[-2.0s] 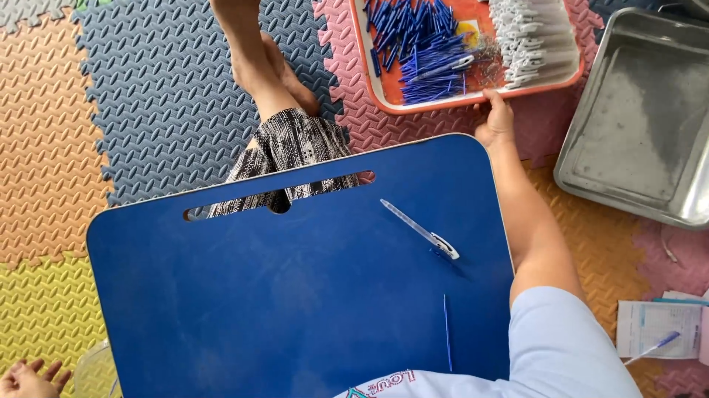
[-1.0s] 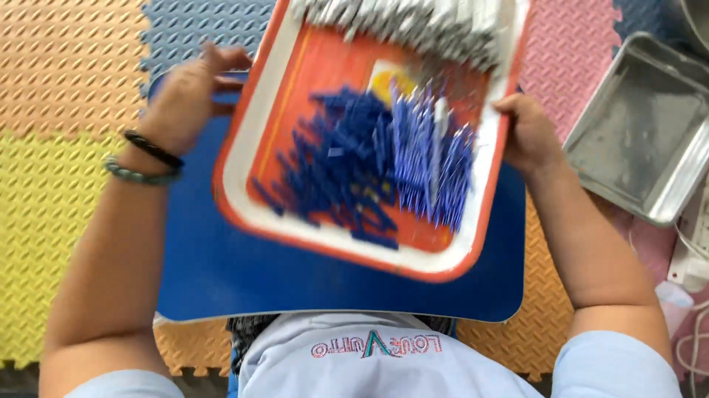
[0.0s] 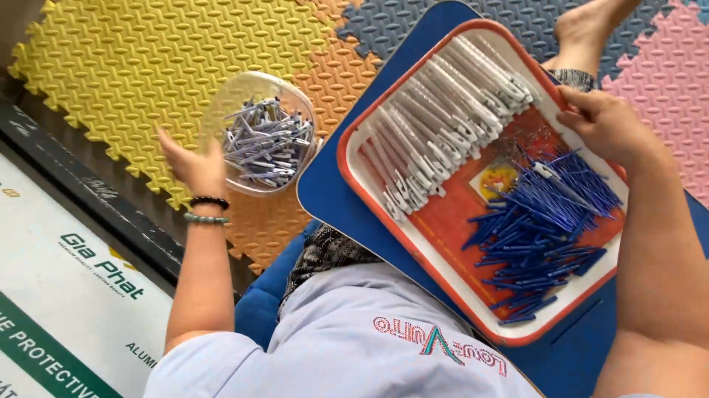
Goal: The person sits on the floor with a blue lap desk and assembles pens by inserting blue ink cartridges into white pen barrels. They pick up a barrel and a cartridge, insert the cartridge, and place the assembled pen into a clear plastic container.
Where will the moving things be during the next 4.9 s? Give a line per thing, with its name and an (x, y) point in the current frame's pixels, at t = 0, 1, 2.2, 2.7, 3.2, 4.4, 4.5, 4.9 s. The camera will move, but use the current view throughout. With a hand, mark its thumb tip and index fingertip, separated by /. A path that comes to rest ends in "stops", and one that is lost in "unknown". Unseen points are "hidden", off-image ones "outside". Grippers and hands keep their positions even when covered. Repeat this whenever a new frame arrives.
orange and white tray of pen parts: (487, 182) (476, 170) (476, 170) (476, 170) (476, 170) (495, 181) (495, 182) (485, 219)
clear plastic container: (260, 133) outside hidden hidden hidden (249, 32) (259, 61) (267, 88)
bunch of assembled pens: (266, 142) outside hidden hidden outside hidden hidden hidden
left hand: (214, 136)/(174, 127) outside (586, 125)/(588, 114) (605, 127)/(608, 112) (610, 124)/(608, 111) (242, 86)/(243, 82) (256, 108)/(254, 109) (261, 133)/(233, 133)
right hand: (561, 115)/(554, 90) outside unknown

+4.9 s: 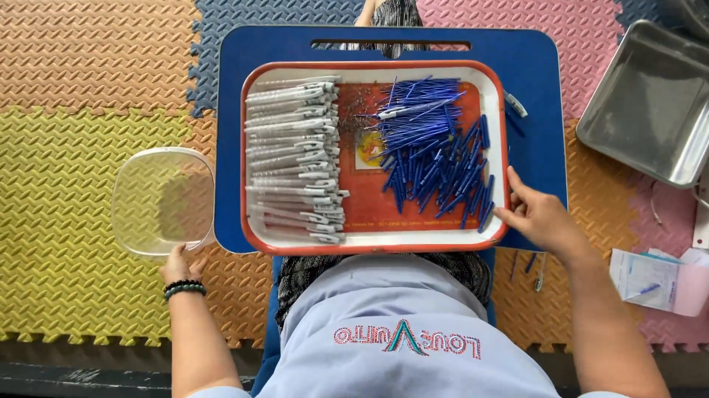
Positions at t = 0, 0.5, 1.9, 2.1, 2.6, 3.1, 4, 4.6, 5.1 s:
assembled pen with white clip: (410, 108) (398, 119) hidden hidden hidden hidden hidden hidden hidden
white pen barrel: hidden hidden hidden hidden hidden (295, 209) (327, 231) (371, 220) (367, 214)
small metal spring: hidden hidden hidden hidden hidden hidden (361, 159) (370, 197) hidden
thin blue ink cartridge: hidden hidden hidden hidden hidden (398, 144) hidden hidden (387, 210)
left hand: (185, 236)/(164, 255) (233, 190)/(223, 172) (290, 208)/(266, 177) (290, 204)/(265, 173) (290, 209)/(294, 201) (298, 211)/(300, 199) (337, 228)/(335, 216) (373, 220)/(374, 205) (362, 218)/(367, 200)
right hand: (500, 213)/(509, 171) (391, 126)/(391, 119) (653, 96)/(662, 74) (522, 140)/(526, 120) (407, 150)/(412, 143) (406, 149)/(409, 143) (361, 159)/(361, 158) (372, 200)/(373, 189) (392, 192)/(387, 183)

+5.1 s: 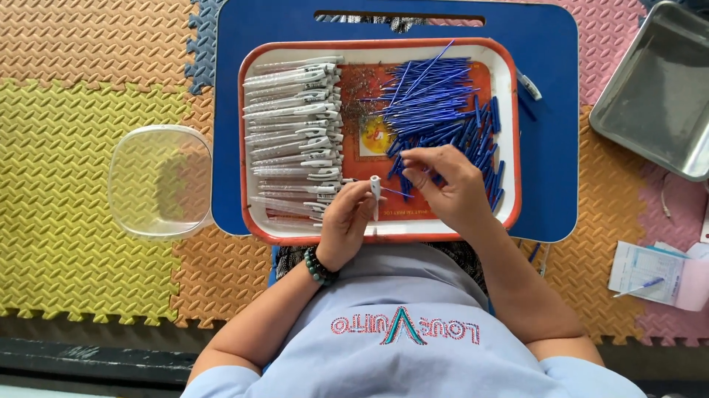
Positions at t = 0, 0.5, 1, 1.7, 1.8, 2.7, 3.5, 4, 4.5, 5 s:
white pen barrel: (376, 197) (376, 199) (386, 201) (383, 205) (384, 203) (378, 195) (386, 197) (399, 189) (395, 193) (396, 197)
thin blue ink cartridge: (397, 192) (423, 160) (436, 179) (391, 193) hidden hidden hidden hidden hidden hidden
short blue pen plunger: hidden hidden hidden hidden hidden (438, 154) (412, 176) (423, 158) (422, 172) (421, 179)
left hand: (370, 201)/(376, 182) (369, 201)/(372, 175) (379, 206)/(389, 186) (379, 208)/(387, 188) (377, 207)/(385, 187) (378, 203)/(378, 174) (383, 206)/(389, 180) (392, 204)/(401, 182) (382, 209)/(392, 193) (379, 210)/(391, 200)
right hand: (403, 174)/(398, 164) (450, 164)/(446, 164) (473, 168)/(471, 170) (395, 188)/(389, 183) (407, 178)/(402, 172) (446, 157)/(444, 154) (428, 171)/(423, 167) (428, 144)/(430, 141) (427, 163)/(424, 166) (421, 173)/(417, 176)

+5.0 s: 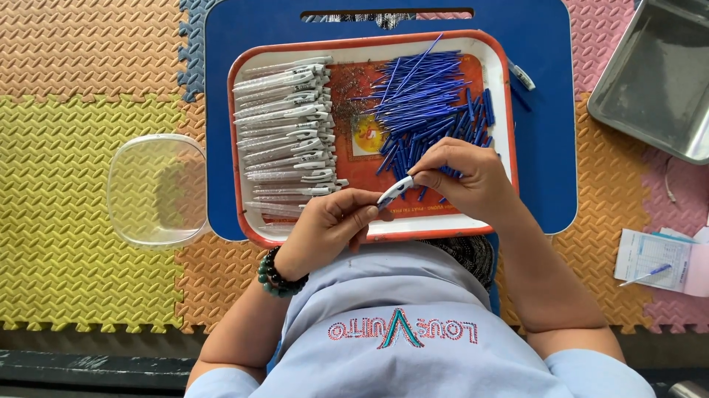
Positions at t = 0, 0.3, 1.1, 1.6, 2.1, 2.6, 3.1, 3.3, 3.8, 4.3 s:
white pen barrel: (389, 196) (387, 194) (318, 168) (175, 204) (183, 206) (190, 211) stops
small metal spring: hidden hidden hidden hidden hidden hidden (371, 136) (378, 163) hidden hidden
left hand: (372, 210)/(384, 199) (371, 209)/(381, 195) (305, 184)/(310, 170) (210, 201)/(208, 201) (209, 214)/(207, 206) (299, 216)/(304, 210) (313, 212)/(308, 202) (311, 204)/(306, 194) (310, 201)/(305, 191) (304, 199)/(302, 190)
right hand: (412, 171)/(409, 174) (409, 166)/(407, 181) (407, 158)/(406, 177) (396, 146)/(395, 149) (380, 142)/(384, 139) (375, 144)/(386, 149) (380, 166)/(382, 154) (373, 165)/(384, 156) (392, 203)/(394, 199) (396, 202)/(389, 192)

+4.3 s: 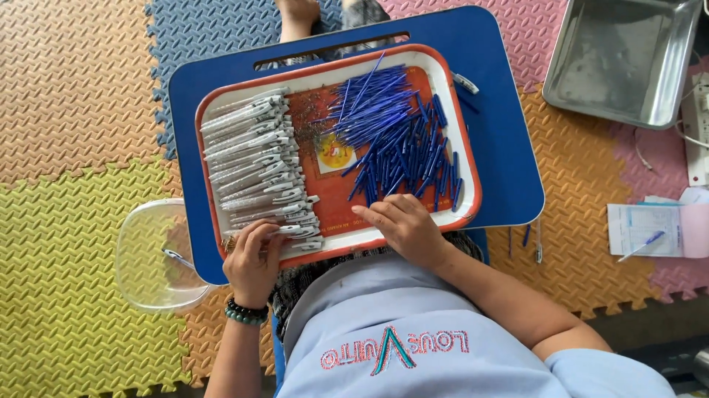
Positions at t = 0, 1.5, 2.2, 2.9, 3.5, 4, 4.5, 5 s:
white pen barrel: (282, 231) (268, 234) (166, 260) (165, 265) (337, 225) (341, 227) (334, 228) (345, 222)
thin blue ink cartridge: hidden hidden hidden hidden hidden hidden (379, 151) (377, 172)
left hand: (280, 235)/(277, 226) (277, 234)/(278, 223) (150, 253)/(156, 255) (154, 259)/(158, 257) (339, 225)/(338, 204) (340, 230)/(342, 209) (334, 233)/(316, 202) (346, 232)/(341, 204)
right hand: (367, 223)/(357, 214) (363, 224)/(355, 214) (542, 161)/(541, 159) (541, 165)/(546, 163) (346, 203)/(343, 192) (346, 210)/(336, 206) (402, 140)/(404, 137) (406, 147)/(404, 149)

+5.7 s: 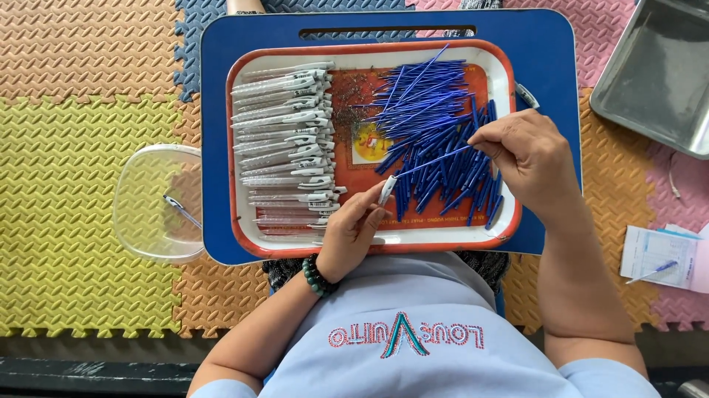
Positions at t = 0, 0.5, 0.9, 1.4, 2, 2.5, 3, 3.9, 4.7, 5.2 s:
short blue pen plunger: hidden hidden (435, 181) (403, 171) (408, 174) (410, 169) (413, 156) (416, 156) stops
right hand: (475, 138)/(471, 144) (423, 156)/(418, 148) (439, 171)/(451, 170) (416, 173)/(412, 168) (418, 173)/(413, 167) (405, 178)/(404, 162) (412, 157)/(412, 144) (419, 150)/(409, 140) (416, 146)/(407, 136) (429, 134)/(418, 123)

